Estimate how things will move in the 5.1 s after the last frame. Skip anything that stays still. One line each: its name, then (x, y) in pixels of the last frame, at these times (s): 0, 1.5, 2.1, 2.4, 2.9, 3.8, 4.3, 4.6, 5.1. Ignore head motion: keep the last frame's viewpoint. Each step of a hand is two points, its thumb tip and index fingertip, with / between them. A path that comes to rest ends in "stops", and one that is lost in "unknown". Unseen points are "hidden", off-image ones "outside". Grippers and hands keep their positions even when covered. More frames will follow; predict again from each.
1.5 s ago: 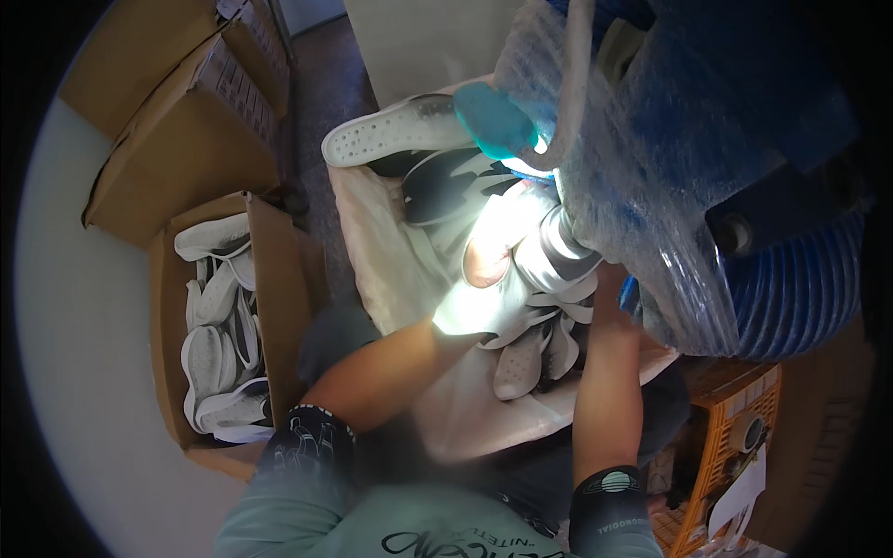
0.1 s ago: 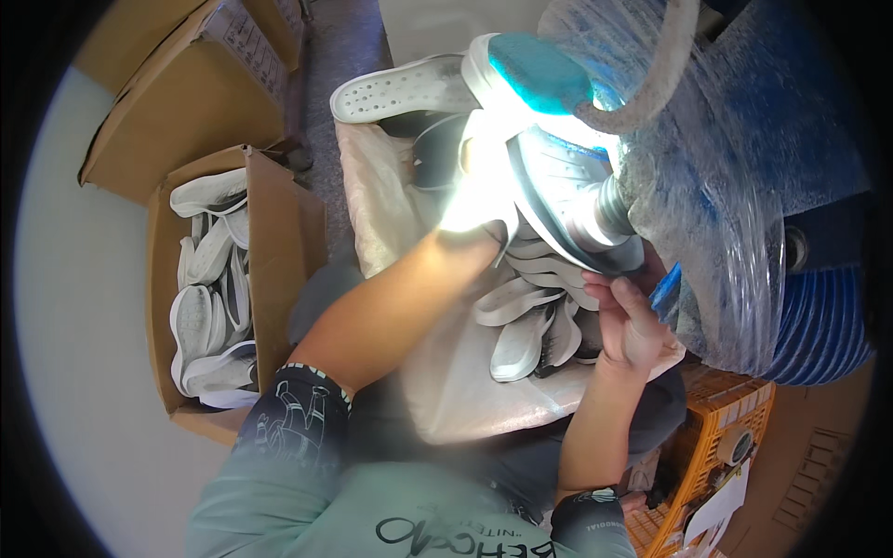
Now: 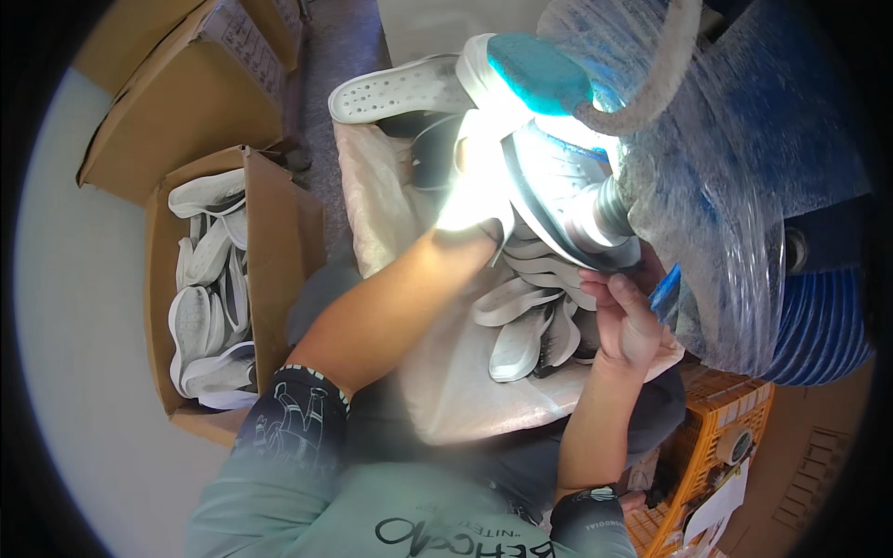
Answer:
white and black shoe sole: (548, 174) (564, 230) (178, 246) (202, 309) (226, 245) stops
white and black shoe sole: hidden hidden (542, 226) (552, 225) (555, 233) (518, 243) (602, 279) (552, 285) (611, 299)
left hand: (520, 106)/(533, 101) (481, 98)/(507, 101) (123, 255)/(133, 221) (180, 294)/(165, 292) (373, 187)/(382, 158) (477, 149)/(493, 137) (519, 163)/(567, 147) (476, 141)/(527, 147) (549, 173)/(619, 184)
right hand: (613, 277)/(618, 236) (630, 368)/(625, 310) (492, 304)/(480, 252) (566, 249)/(566, 218) (599, 209)/(609, 194) (576, 343)/(580, 304) (666, 358)/(671, 333) (609, 317)/(612, 279) (686, 269)/(700, 238)

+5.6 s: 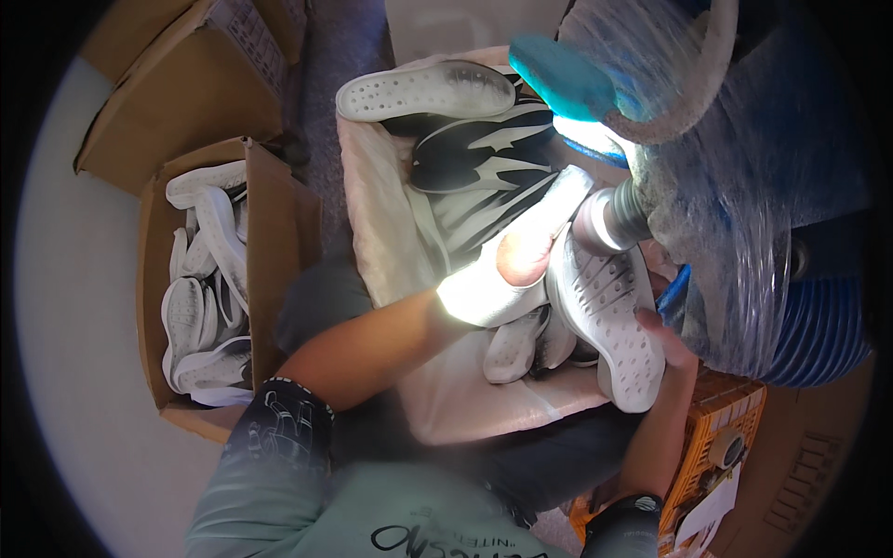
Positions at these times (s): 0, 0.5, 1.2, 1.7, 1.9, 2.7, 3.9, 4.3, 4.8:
white and black shoe sole: (608, 307) (628, 323) (609, 331) (611, 335) (594, 310) (604, 249) (598, 239) (549, 161) (516, 185)
left hand: (577, 185)/(612, 185) (573, 230)/(645, 199) (550, 211)/(599, 215) (526, 218)/(554, 205) (521, 218)/(542, 199) (547, 191)/(591, 182) (558, 146)/(574, 144) (498, 98)/(517, 99) (466, 138)/(491, 141)
right hand: (640, 305)/(653, 271) (685, 300)/(700, 265) (633, 337)/(649, 297) (621, 274)/(635, 242) (621, 231)/(632, 205) (664, 245)/(671, 230) (633, 331)/(639, 283) (610, 271)/(610, 228) (580, 295)/(585, 242)

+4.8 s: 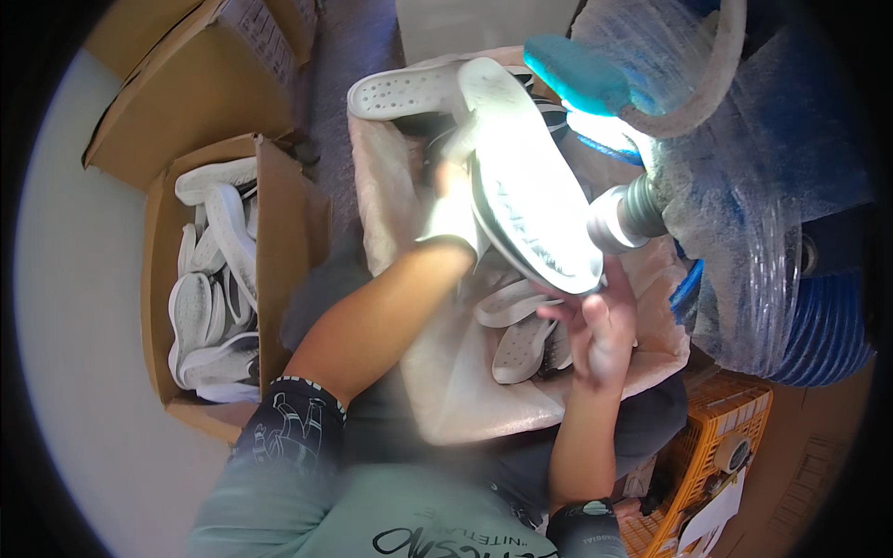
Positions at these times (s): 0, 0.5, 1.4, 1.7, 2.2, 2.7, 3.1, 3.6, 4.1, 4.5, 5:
white and black shoe sole: (530, 181) (599, 325) (178, 227) (229, 254) (214, 252) stops
white and black shoe sole: hidden hidden (560, 253) (562, 258) (582, 297) (623, 290) (578, 285) (632, 292) (628, 314) (621, 318) (605, 341)
left hand: (478, 136)/(502, 140) (546, 219)/(584, 218) (159, 215)/(160, 206) (209, 214)/(210, 218) (535, 194)/(546, 178) (545, 193)/(565, 159) (504, 157)/(556, 157) (581, 175)/(635, 179) (579, 178)/(639, 201) (584, 202)/(613, 198) (556, 208)/(594, 191)
right hand: (592, 295)/(596, 242) (636, 462)/(649, 404) (586, 273)/(592, 246) (590, 260)/(597, 249) (626, 388)/(647, 350) (661, 388)/(684, 356) (627, 316)/(623, 268) (693, 292)/(705, 261) (676, 325)/(690, 296) (656, 361)/(662, 321) (642, 338)/(658, 299)

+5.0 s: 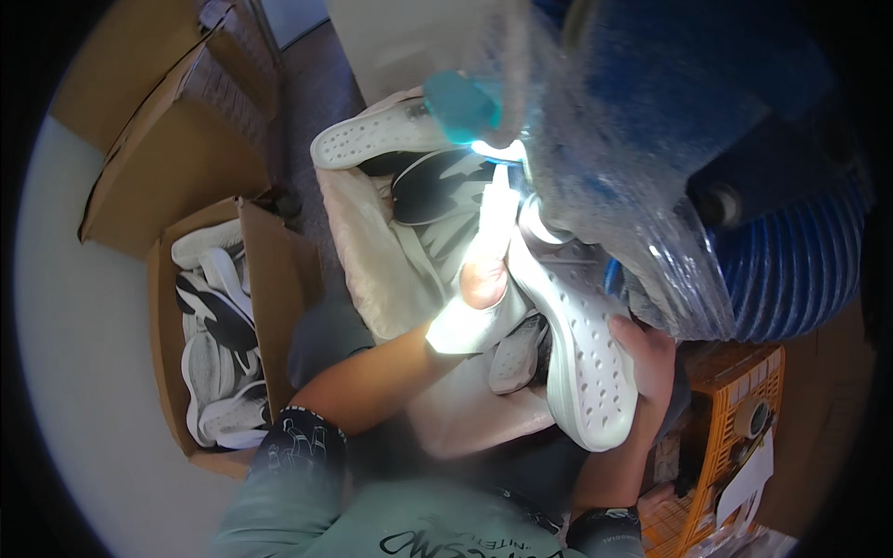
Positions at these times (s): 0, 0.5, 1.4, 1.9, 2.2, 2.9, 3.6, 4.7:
white and black shoe sole: (575, 335) (544, 298) (586, 267) (554, 327) (556, 295) (496, 182) (256, 188) (203, 236)
left hand: (499, 221)/(536, 196) (495, 236)/(515, 214) (502, 209)/(537, 189) (499, 223)/(547, 212) (523, 225)/(534, 196) (455, 130)/(470, 128) (199, 197)/(214, 182) (460, 180)/(485, 170)
right hand: (614, 325)/(626, 284) (563, 253)/(573, 219) (680, 291)/(684, 273) (575, 434)/(601, 384) (589, 385)/(608, 327) (568, 269)/(571, 233) (551, 296)/(555, 259) (600, 347)/(604, 320)

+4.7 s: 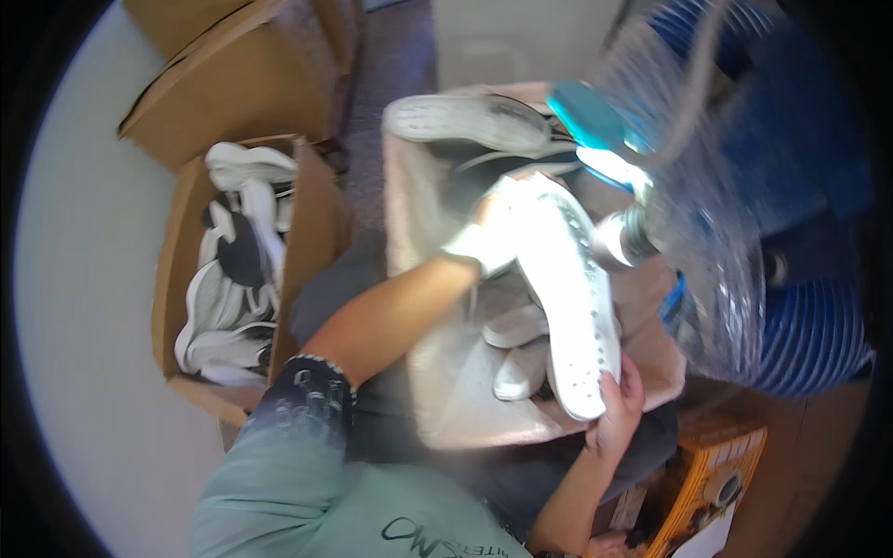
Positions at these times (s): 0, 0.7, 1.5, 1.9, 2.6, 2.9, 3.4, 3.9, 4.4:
white and black shoe sole: (569, 296) (574, 304) (625, 328) (613, 328) (594, 359) (586, 341) (588, 275) (609, 278) (585, 350)
left hand: (527, 183)/(551, 181) (515, 185)/(556, 176) (576, 206)/(631, 226) (584, 207)/(637, 231) (567, 240)/(603, 232) (556, 249)/(582, 227) (572, 220)/(577, 171) (570, 219)/(591, 214) (560, 250)/(591, 251)
right hand: (609, 378)/(618, 354) (617, 333)/(624, 303) (680, 328)/(691, 301) (657, 357)/(670, 326) (634, 336)/(643, 310) (612, 304)/(614, 287) (653, 213)/(656, 195) (687, 313)/(691, 300) (574, 460)/(606, 418)

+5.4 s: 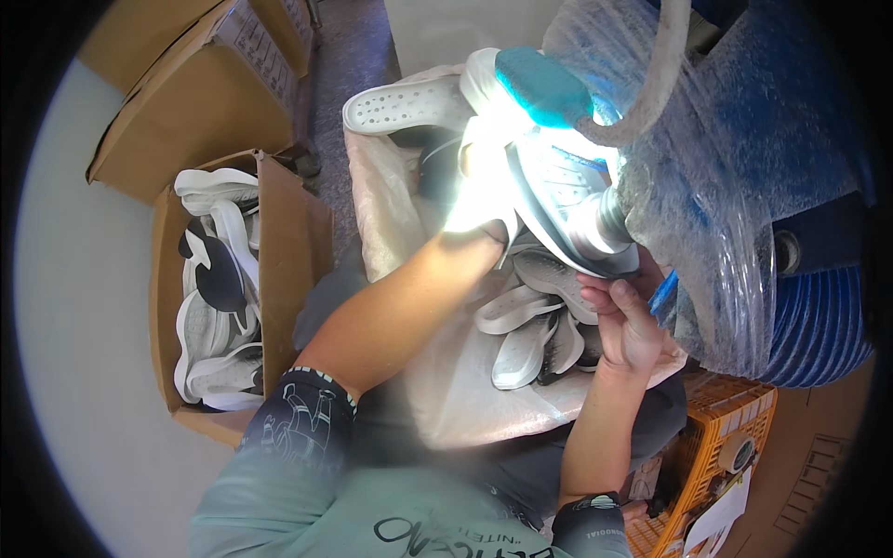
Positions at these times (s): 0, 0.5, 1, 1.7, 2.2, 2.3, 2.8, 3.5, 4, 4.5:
white and black shoe sole: (555, 188) (536, 181) (546, 321) (527, 295) (582, 284) (563, 233) (190, 221) (215, 204) stops
white and black shoe sole: (558, 282) (558, 282) hidden hidden hidden hidden (560, 284) (562, 301) (594, 282) (565, 299)
left hand: (519, 120)/(535, 116) (475, 127)/(496, 123) (518, 203)/(564, 214) (469, 199)/(529, 201) (531, 207)/(572, 206) (516, 187)/(551, 181) (176, 197)/(178, 209) (472, 182)/(472, 171) (540, 216)/(547, 183) (481, 163)/(539, 150)
right hand: (612, 284)/(615, 243) (584, 269)/(588, 235) (544, 462)/(594, 402) (556, 432)/(591, 374) (632, 424)/(636, 365) (627, 364)/(626, 313) (583, 301)/(596, 271) (600, 315)/(601, 299) (646, 366)/(656, 347) (612, 337)/(616, 291)

